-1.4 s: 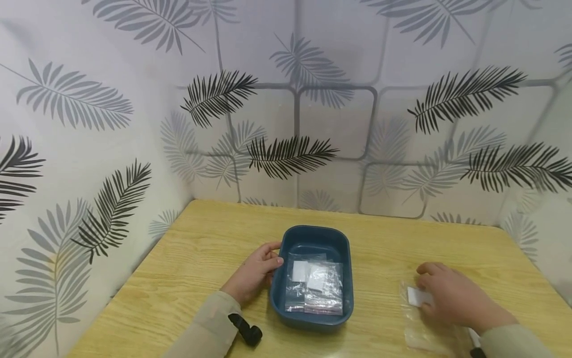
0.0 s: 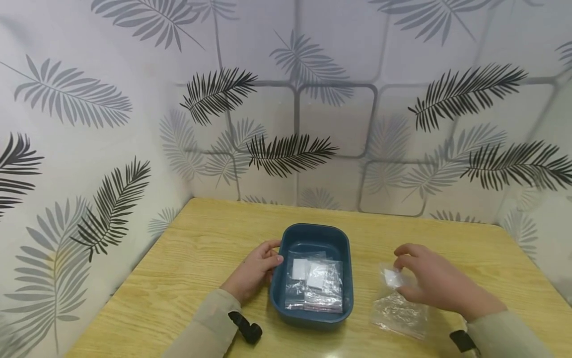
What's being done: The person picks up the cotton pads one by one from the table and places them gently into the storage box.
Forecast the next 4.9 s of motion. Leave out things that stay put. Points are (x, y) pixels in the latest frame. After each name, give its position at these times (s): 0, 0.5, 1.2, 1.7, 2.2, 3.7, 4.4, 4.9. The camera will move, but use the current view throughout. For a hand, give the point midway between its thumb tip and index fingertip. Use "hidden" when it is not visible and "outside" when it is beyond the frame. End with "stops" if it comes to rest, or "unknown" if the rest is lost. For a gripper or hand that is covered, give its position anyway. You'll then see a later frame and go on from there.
clear bag with white cotton pad: (399, 302) (381, 276) (333, 265) (321, 267) (319, 282) stops
clear bag with white cotton pad: (481, 332) (481, 332) (481, 332) (481, 332) (481, 332) (481, 332) (481, 326) (476, 320)
right hand: (389, 273) (374, 248) (333, 241) (321, 241) (332, 246) (432, 279) (463, 313) (454, 309)

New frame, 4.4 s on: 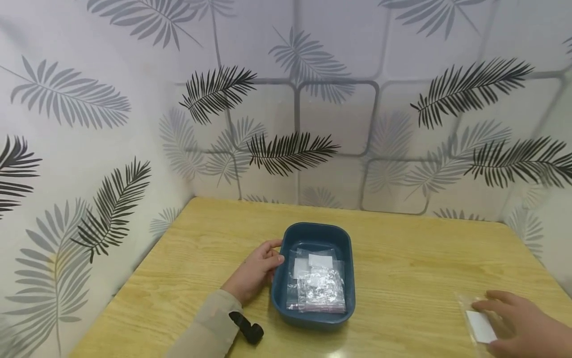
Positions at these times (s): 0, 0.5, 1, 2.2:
clear bag with white cotton pad: (485, 329) (480, 323) (443, 303) (327, 267)
right hand: (467, 313) (458, 308) (425, 289) (325, 246)

